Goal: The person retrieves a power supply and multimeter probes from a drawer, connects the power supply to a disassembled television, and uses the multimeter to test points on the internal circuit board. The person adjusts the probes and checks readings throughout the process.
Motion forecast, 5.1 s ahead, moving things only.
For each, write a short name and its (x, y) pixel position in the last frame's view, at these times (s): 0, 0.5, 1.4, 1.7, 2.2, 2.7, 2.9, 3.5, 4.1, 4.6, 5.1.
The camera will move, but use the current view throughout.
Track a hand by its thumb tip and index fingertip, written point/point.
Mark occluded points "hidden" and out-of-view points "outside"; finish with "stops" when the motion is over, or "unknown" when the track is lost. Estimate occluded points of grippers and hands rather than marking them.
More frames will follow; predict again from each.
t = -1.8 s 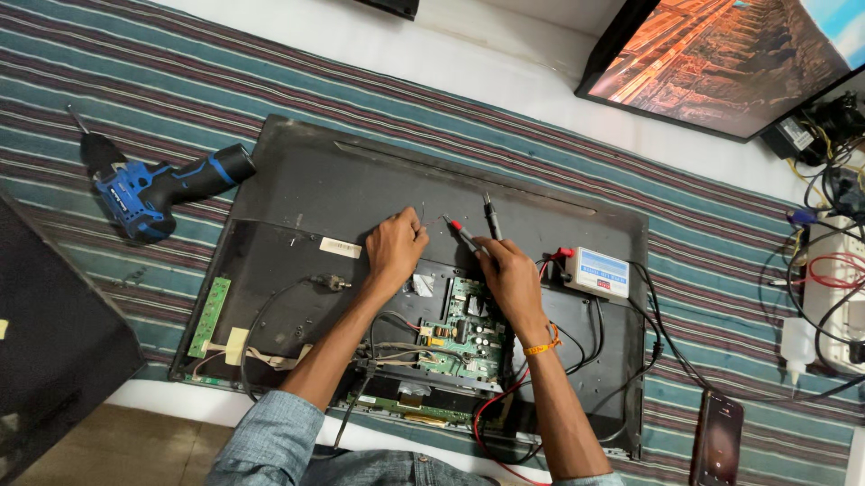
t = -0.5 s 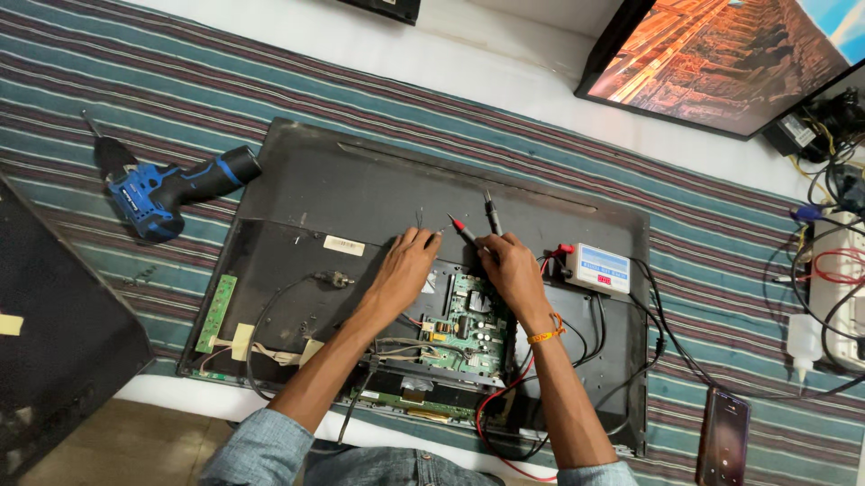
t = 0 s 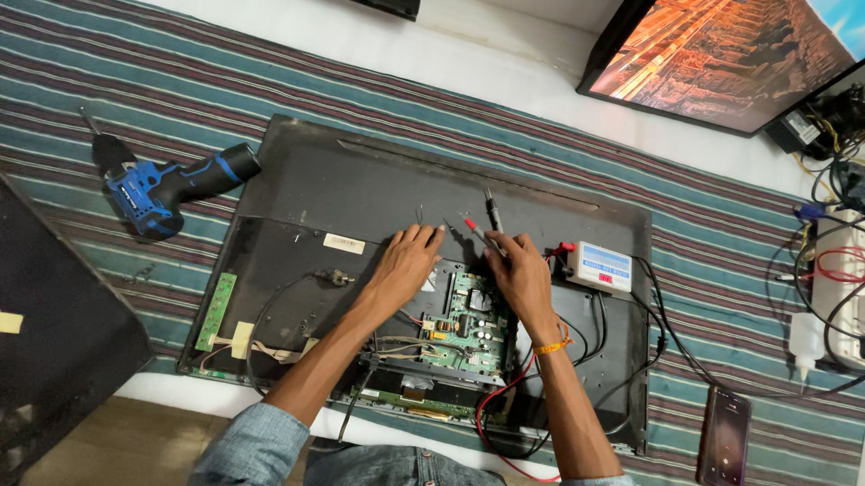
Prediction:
red-tipped test probe: (481, 235) (475, 246) (465, 243) (464, 245) (465, 243) (470, 244) (467, 244) stops
gray test probe with black tip: (493, 215) (493, 215) (493, 215) (493, 215) (493, 215) (493, 215) (494, 228) (488, 136) (370, 200) (370, 205) (366, 209)
left hand: (438, 259)/(441, 228) (443, 260)/(440, 228) (444, 260)/(441, 228) (443, 261)/(440, 228) (441, 261)/(439, 228) (461, 240)/(469, 226) (493, 228)/(508, 224) (484, 150)/(487, 127) (382, 193)/(375, 195) (383, 198)/(376, 203) (377, 201)/(369, 208)
right hand: (488, 252)/(490, 232) (483, 258)/(482, 241) (477, 256)/(473, 242) (477, 253)/(474, 244) (477, 256)/(468, 238) (477, 261)/(469, 249) (476, 257)/(476, 259) (473, 253)/(461, 239) stops

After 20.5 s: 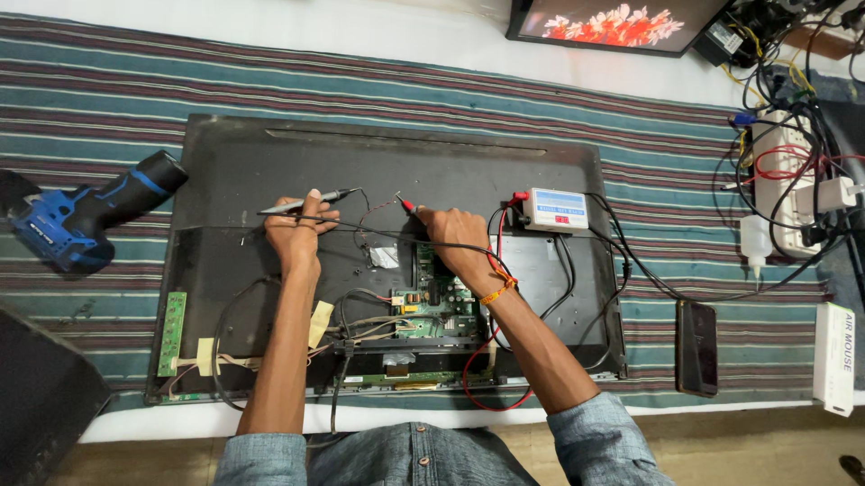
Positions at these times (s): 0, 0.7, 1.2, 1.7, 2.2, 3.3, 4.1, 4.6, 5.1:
red-tipped test probe: (415, 213) (415, 213) (417, 214) (417, 212) (416, 212) (420, 211) (443, 200) stops
gray test probe with black tip: (305, 203) (307, 202) (309, 202) (310, 201) (310, 200) (314, 199) (343, 188) stops
left hand: (315, 191)/(312, 204) (316, 191)/(314, 204) (318, 190)/(314, 204) (319, 190)/(315, 203) (319, 190)/(317, 202) (323, 189)/(319, 201) (351, 176)/(352, 190) (348, 178)/(349, 190) (346, 180)/(345, 193)
right hand: (433, 220)/(419, 209) (432, 217)/(420, 208) (433, 218)/(423, 211) (433, 218)/(423, 209) (436, 217)/(421, 208) (434, 215)/(426, 211) (458, 205)/(448, 197) stops

